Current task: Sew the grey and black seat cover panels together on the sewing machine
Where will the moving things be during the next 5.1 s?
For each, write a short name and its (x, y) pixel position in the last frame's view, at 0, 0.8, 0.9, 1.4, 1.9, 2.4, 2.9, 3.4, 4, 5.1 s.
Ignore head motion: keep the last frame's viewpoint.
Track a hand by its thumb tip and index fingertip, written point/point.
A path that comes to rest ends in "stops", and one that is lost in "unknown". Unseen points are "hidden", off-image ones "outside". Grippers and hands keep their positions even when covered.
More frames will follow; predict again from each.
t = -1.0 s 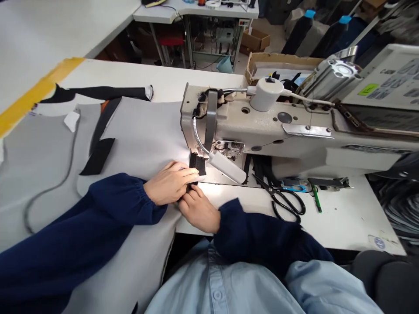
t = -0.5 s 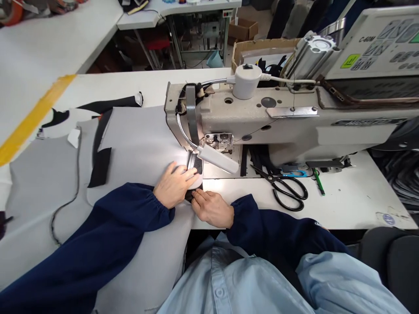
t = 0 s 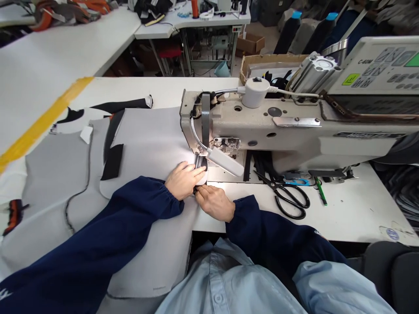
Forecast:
grey and black seat cover: (121, 179) (126, 173) (126, 171) (129, 174) (131, 188) (139, 205) (131, 208) (120, 212) (114, 197) (118, 172)
left hand: (194, 180)/(204, 175) (199, 169)/(201, 169) (199, 167)/(200, 168) (201, 164)/(200, 165) (163, 189)/(164, 183) (136, 198)/(127, 203) unknown
right hand: (197, 196)/(198, 198) (201, 183)/(200, 184) (202, 179)/(200, 180) (205, 173)/(200, 171) (207, 175)/(201, 173) (209, 173)/(201, 174) unknown

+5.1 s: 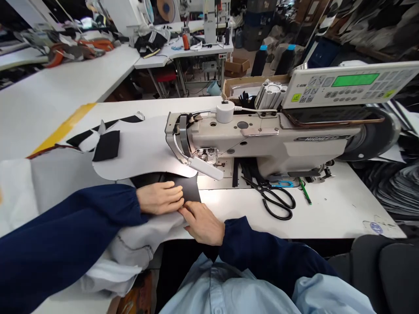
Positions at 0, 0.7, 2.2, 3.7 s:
grey and black seat cover: (115, 185) (121, 187) (123, 181) (118, 183)
left hand: (177, 193)/(183, 195) (174, 178)/(179, 176) (186, 179)/(187, 180) (184, 190)/(187, 192)
right hand: (182, 226)/(177, 211) (186, 211)/(181, 202) (189, 198)/(188, 195) (183, 212)/(173, 209)

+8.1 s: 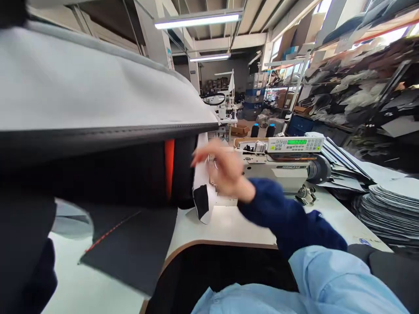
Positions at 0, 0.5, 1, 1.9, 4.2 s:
grey and black seat cover: hidden (134, 152) (176, 162) (178, 173) (171, 171)
right hand: (193, 159)/(177, 145) (108, 226)/(77, 218) (170, 274)/(150, 289) (202, 260)/(198, 257) (213, 217)/(216, 221)

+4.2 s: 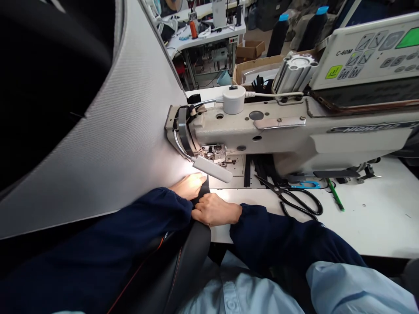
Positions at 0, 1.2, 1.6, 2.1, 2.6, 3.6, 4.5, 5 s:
grey and black seat cover: (105, 157) (111, 160) (115, 162) (108, 174) (114, 170) (93, 171) (97, 181) (105, 209)
left hand: (198, 183)/(203, 184) (201, 173)/(201, 174) (190, 173)/(198, 168) (201, 182)/(200, 182) (201, 185)/(201, 182) (129, 192)/(141, 197) (150, 225)/(157, 232) (157, 237)/(171, 230)
right hand: (196, 213)/(200, 216) (200, 185)/(201, 191) (203, 207)/(200, 206) (203, 200)/(202, 199) (211, 202)/(199, 197) (206, 216)/(197, 216) (206, 205)/(197, 207) (208, 212)/(195, 202)

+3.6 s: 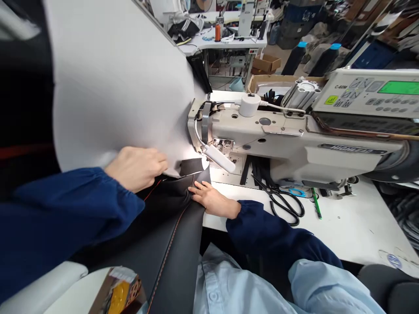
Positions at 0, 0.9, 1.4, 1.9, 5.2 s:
grey and black seat cover: (118, 140) (117, 149) (116, 177) (114, 176) (134, 151)
left hand: (146, 163)/(153, 171) (157, 196)/(162, 203) (156, 212)/(168, 209) (209, 180)/(207, 172) unknown
right hand: (202, 203)/(194, 201) (204, 193)/(195, 194) (204, 200)/(194, 189) (203, 202)/(198, 196) (197, 177)/(199, 181)

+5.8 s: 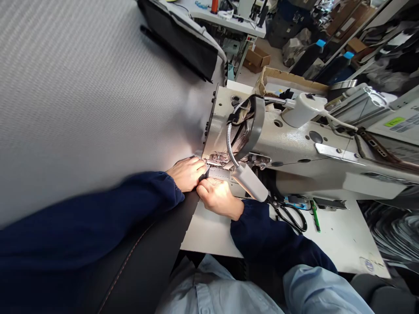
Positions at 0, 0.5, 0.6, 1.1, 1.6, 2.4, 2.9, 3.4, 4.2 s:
grey and black seat cover: (105, 144) (104, 150) (102, 149) (97, 150) (88, 153) (94, 153) (108, 152) (118, 144) (117, 148)
left hand: (202, 176)/(203, 172) (201, 175)/(203, 172) (202, 175)/(203, 173) (198, 180)/(197, 180) (203, 179)/(202, 175) (202, 178)/(202, 176) (202, 180)/(204, 177) (204, 181)/(204, 181) (202, 180)/(203, 183)
right hand: (201, 189)/(201, 194) (200, 191)/(200, 193) (200, 191)/(199, 191) (198, 195)/(198, 193) (195, 199)/(193, 195) (198, 199)/(197, 199) (199, 201)/(199, 202) (203, 202)/(204, 204) (193, 218)/(190, 206)

